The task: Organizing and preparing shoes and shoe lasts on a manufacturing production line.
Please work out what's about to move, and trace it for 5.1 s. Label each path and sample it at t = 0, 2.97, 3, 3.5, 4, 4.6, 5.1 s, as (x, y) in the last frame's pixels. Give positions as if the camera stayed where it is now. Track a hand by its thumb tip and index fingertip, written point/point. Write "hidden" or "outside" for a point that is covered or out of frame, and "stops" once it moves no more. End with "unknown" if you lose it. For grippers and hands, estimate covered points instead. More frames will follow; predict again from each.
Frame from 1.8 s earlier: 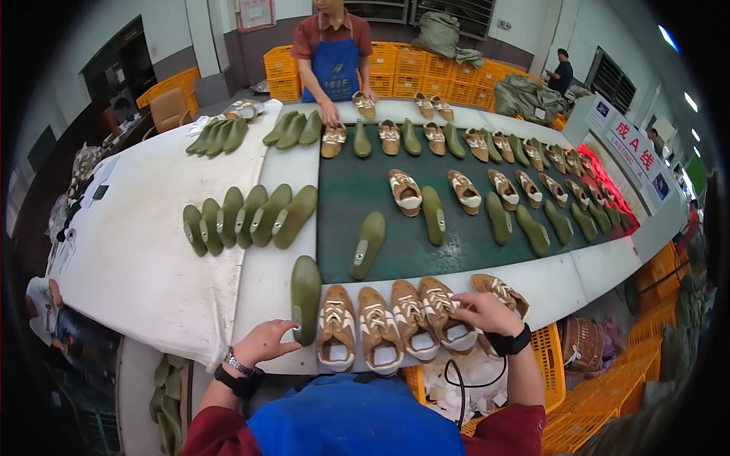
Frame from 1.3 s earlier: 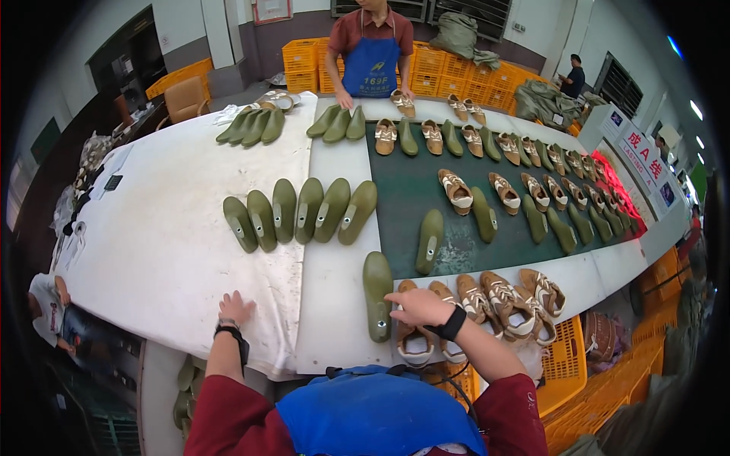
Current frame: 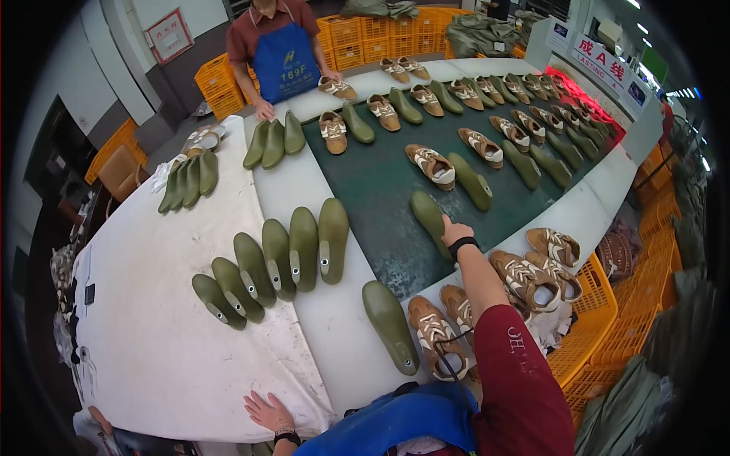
green shoe last: (431, 221) (459, 209) stops
green shoe last: (333, 239) (313, 250) (313, 255) (320, 331) stops
green shoe last: (303, 247) (302, 266) (303, 272) (322, 342) stops
green shoe last: (278, 259) (278, 259) (278, 259) (277, 259) (298, 247) (313, 237) (317, 243)
green shoe last: (254, 269) (254, 269) (254, 269) (254, 269) (271, 255) (279, 257) (288, 244)
right hand: (443, 238)/(445, 219) (306, 270)/(305, 248) (310, 279)/(307, 256) (260, 285)/(256, 260) (273, 262)/(287, 243) (262, 261)/(277, 230) (304, 271)/(294, 238)

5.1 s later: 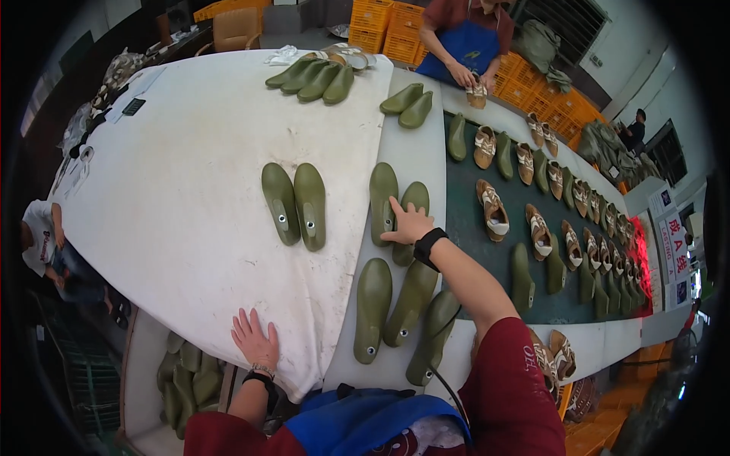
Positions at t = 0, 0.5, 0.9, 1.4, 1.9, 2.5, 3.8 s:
green shoe last: (433, 337) (433, 337) (433, 337) (433, 337) (433, 337) (461, 262) (480, 266)
green shoe last: (310, 206) (310, 206) (311, 193) (369, 185) (373, 195) stops
green shoe last: (281, 203) (281, 203) (281, 194) (339, 188) (343, 197) stops
left hand: (270, 327)/(252, 312) (271, 326)/(252, 311) (273, 328)/(254, 312) (267, 326)/(251, 310) (259, 317)/(243, 303) unknown
right hand: (387, 237)/(397, 202) (314, 195)/(320, 178) (286, 210)/(280, 191) (341, 208)/(339, 197) (444, 376)/(445, 354) (458, 287)/(462, 265) (524, 385)/(513, 374)

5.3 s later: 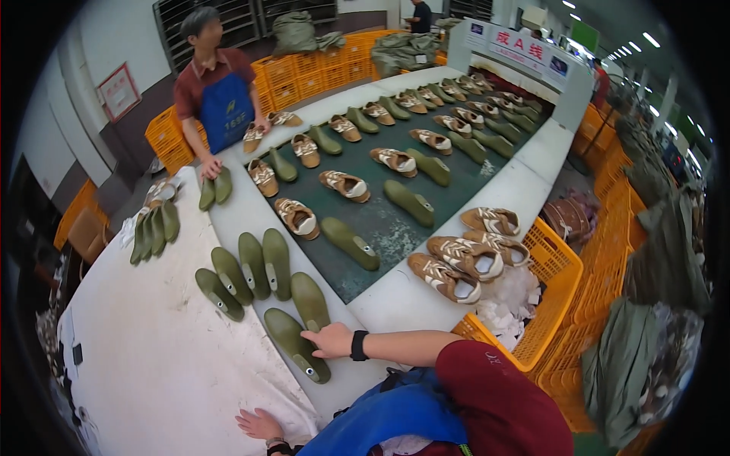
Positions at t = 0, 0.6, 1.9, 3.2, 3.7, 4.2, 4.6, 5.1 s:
green shoe last: (310, 303) (335, 310) (375, 301) (376, 302) (381, 311) stops
green shoe last: (295, 344) (322, 341) (357, 327) stops
green shoe last: (276, 263) (276, 263) (315, 322) (322, 324) stops
green shoe last: (253, 264) (253, 264) (283, 321) (297, 335) stops
green shoe last: (232, 275) (232, 275) (232, 275) (268, 366) (277, 360) stops
green shoe last: (219, 294) (219, 294) (219, 294) (244, 371) (258, 377) stops
brown and white sneaker: (445, 277) (445, 277) (445, 277) (445, 277) (440, 278) (430, 297) (427, 327) (447, 297)
left hand: (258, 406)/(241, 406) (337, 346)/(312, 334) (319, 340)/(300, 345) (269, 376)/(255, 382) (365, 345)/(355, 329) (377, 300)/(354, 274) (355, 300)/(362, 304) (360, 310)/(350, 298)
right hand: (315, 356)/(304, 333) (339, 342)/(328, 326) (377, 333)/(370, 317) (376, 332)/(370, 315) (461, 308)/(462, 303) (468, 284)/(458, 292) (459, 311)/(446, 321) (464, 313)/(452, 305)

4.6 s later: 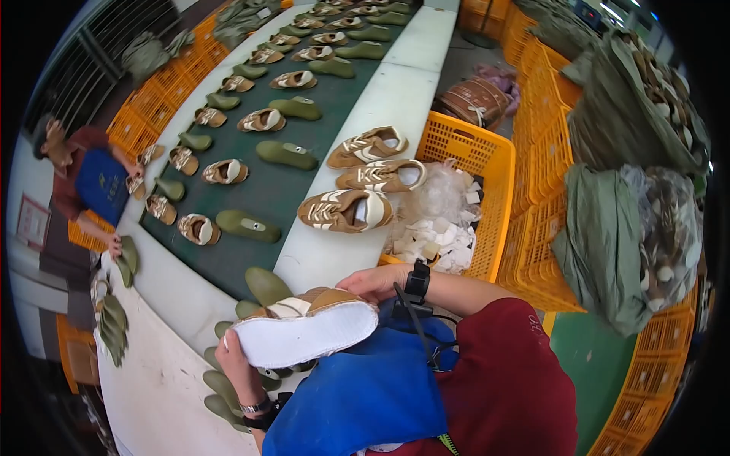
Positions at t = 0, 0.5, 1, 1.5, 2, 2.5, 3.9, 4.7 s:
brown and white sneaker: (306, 327) (301, 295) (311, 291) (313, 282) (276, 283) (231, 271) (353, 283) (353, 283)
left hand: (231, 329)/(245, 325) (244, 333)/(237, 321) (293, 351)/(267, 339) (274, 345)/(262, 342) (282, 339)/(266, 338) (284, 342)/(267, 338) (420, 327)/(422, 300) (484, 299)/(495, 286)
right hand: (340, 290)/(335, 304) (341, 295)/(331, 285) (348, 313)/(340, 301) (353, 314)/(352, 302) (316, 292)/(316, 281) (272, 280)/(270, 265) (481, 353)/(483, 350) (481, 397)/(478, 399)

